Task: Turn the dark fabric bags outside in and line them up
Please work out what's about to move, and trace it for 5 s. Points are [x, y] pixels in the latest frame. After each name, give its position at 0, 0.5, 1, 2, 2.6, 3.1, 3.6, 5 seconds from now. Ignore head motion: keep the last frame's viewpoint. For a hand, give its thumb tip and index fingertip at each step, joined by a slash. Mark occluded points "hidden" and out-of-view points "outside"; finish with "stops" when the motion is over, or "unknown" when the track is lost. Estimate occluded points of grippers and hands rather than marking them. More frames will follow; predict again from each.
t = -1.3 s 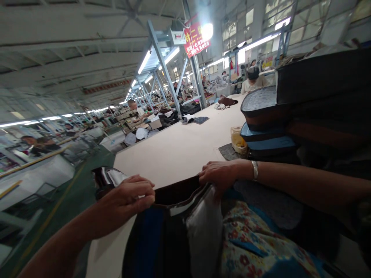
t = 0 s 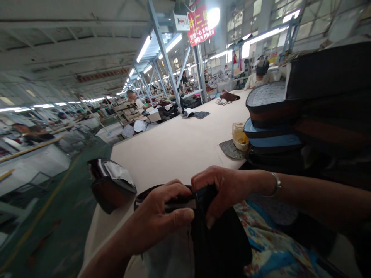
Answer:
black and blue fabric bag: [194, 238] [206, 227] [207, 227] [210, 228] [212, 237] [221, 233] [210, 235] [212, 232]
left hand: [194, 214]/[193, 206] [202, 204]/[191, 209] [200, 202]/[196, 208] [191, 197]/[195, 208] [205, 203]/[189, 219] [203, 201]/[195, 220] [171, 199]/[173, 216] [198, 193]/[195, 208]
right hand: [213, 233]/[204, 204] [211, 219]/[202, 200] [207, 204]/[205, 198] [206, 200]/[203, 194] [221, 207]/[214, 214] [215, 208]/[215, 208] [212, 214]/[206, 195] [204, 194]/[202, 192]

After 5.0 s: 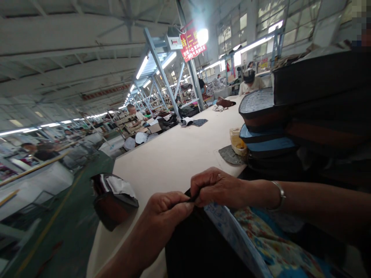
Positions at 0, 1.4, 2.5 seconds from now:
black and blue fabric bag: [209, 243] [211, 243] [199, 218]
left hand: [194, 204]/[193, 219] [184, 198]/[187, 219] [189, 195]/[185, 215]
right hand: [199, 205]/[198, 204] [201, 201]/[215, 203] [206, 168]/[201, 161]

